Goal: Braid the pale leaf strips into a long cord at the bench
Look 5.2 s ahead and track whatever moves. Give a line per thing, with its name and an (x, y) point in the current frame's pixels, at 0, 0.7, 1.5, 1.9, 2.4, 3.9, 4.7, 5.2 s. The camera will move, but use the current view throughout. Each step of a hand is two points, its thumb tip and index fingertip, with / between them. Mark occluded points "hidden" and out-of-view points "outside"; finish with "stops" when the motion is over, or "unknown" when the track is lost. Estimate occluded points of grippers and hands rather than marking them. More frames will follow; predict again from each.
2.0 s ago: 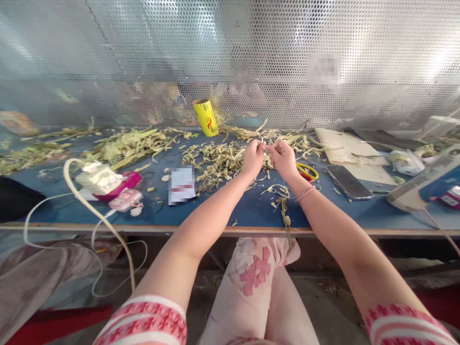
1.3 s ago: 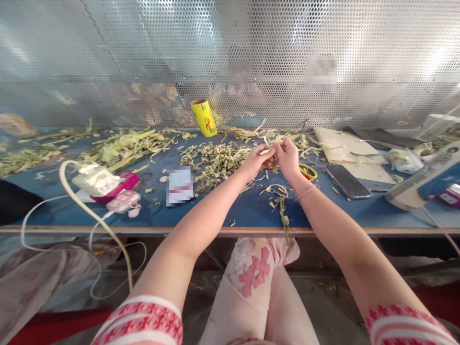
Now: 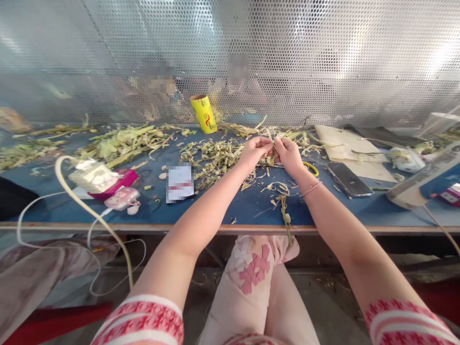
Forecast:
left hand: (276, 144)/(270, 143) (269, 143)/(268, 141) (269, 142)/(270, 141) (267, 147)/(271, 144) (268, 146)/(272, 143) (267, 152)/(270, 149) stops
right hand: (274, 137)/(278, 152) (266, 146)/(271, 150) (267, 145)/(270, 148) (268, 146)/(271, 148) (270, 147)/(271, 148) (273, 151)/(267, 153) stops

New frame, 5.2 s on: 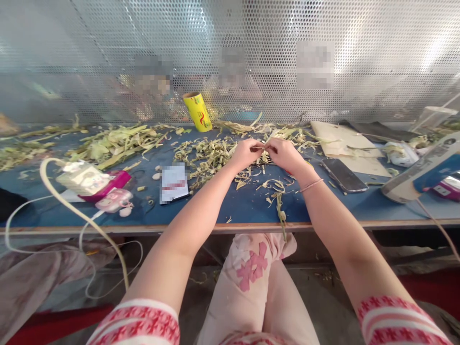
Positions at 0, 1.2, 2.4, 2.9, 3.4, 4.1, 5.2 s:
left hand: (262, 151)/(265, 148) (257, 135)/(257, 145) (256, 131)/(256, 142) (264, 134)/(261, 144) (268, 138)/(265, 146) (266, 138)/(262, 146) (267, 147)/(269, 150)
right hand: (269, 149)/(265, 151) (260, 141)/(264, 148) (260, 136)/(265, 146) (265, 138)/(269, 146) (267, 139)/(270, 148) (267, 134)/(268, 144) (270, 135)/(272, 143)

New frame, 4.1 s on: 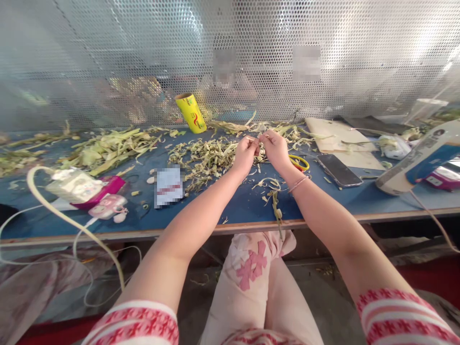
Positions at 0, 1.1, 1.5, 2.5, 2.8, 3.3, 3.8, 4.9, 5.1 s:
left hand: (259, 137)/(256, 145) (261, 146)/(263, 149) (259, 146)/(261, 147) (260, 146)/(264, 147) (259, 143)/(260, 145) (259, 139)/(259, 136) (259, 139)/(257, 141) (255, 135)/(254, 135) (256, 137)/(254, 136)
right hand: (260, 133)/(262, 143) (264, 133)/(266, 142) (262, 135)/(265, 143) (263, 132)/(267, 141) (263, 130)/(267, 141) (265, 130)/(266, 136) (260, 135)/(261, 140) (258, 143)/(253, 144) (257, 142)/(253, 144)

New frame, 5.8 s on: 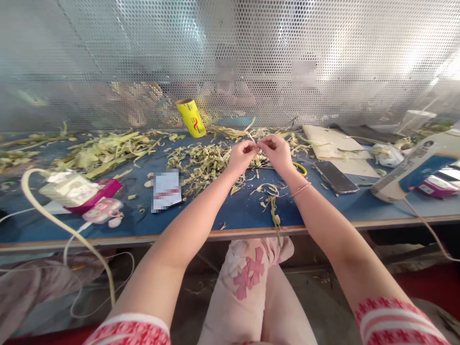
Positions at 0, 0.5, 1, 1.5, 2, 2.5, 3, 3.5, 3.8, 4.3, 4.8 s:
right hand: (260, 144)/(260, 143) (261, 142)/(262, 140) (257, 144)/(261, 141) (256, 145)/(260, 146) (257, 143)/(262, 146) (259, 139)/(264, 145) (261, 139)/(263, 144) (267, 133)/(258, 140) (264, 135)/(259, 144) (258, 144)/(261, 146) (259, 143)/(260, 144)

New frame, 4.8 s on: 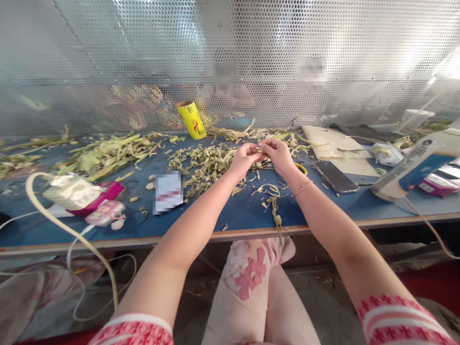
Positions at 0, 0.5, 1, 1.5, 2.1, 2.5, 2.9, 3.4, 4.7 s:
left hand: (262, 154)/(260, 148) (263, 148)/(260, 148) (261, 148)/(258, 146) (263, 149)/(258, 146) (262, 152)/(258, 147) (255, 139)/(252, 151) (251, 139)/(248, 150) (246, 136)/(243, 147) (258, 141)/(253, 150)
right hand: (259, 145)/(260, 145) (260, 141)/(259, 145) (265, 137)/(260, 138) (262, 142)/(265, 148) (264, 137)/(266, 145) (258, 142)/(262, 147) (258, 142)/(261, 147) (258, 140)/(263, 146) (261, 139)/(265, 146)

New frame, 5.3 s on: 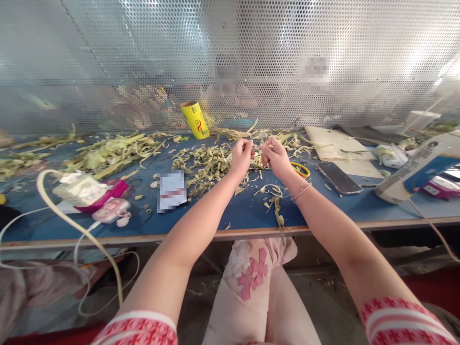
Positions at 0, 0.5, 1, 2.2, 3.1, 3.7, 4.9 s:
pale leaf strip braid: (257, 148) (261, 147) (263, 145) (261, 147) (264, 149) (267, 147) (264, 150)
left hand: (253, 138)/(251, 147) (262, 143)/(256, 153) (263, 142)/(257, 153) (256, 143)/(257, 149) (258, 155)/(261, 149) (266, 153)/(267, 149) (263, 150)/(265, 148)

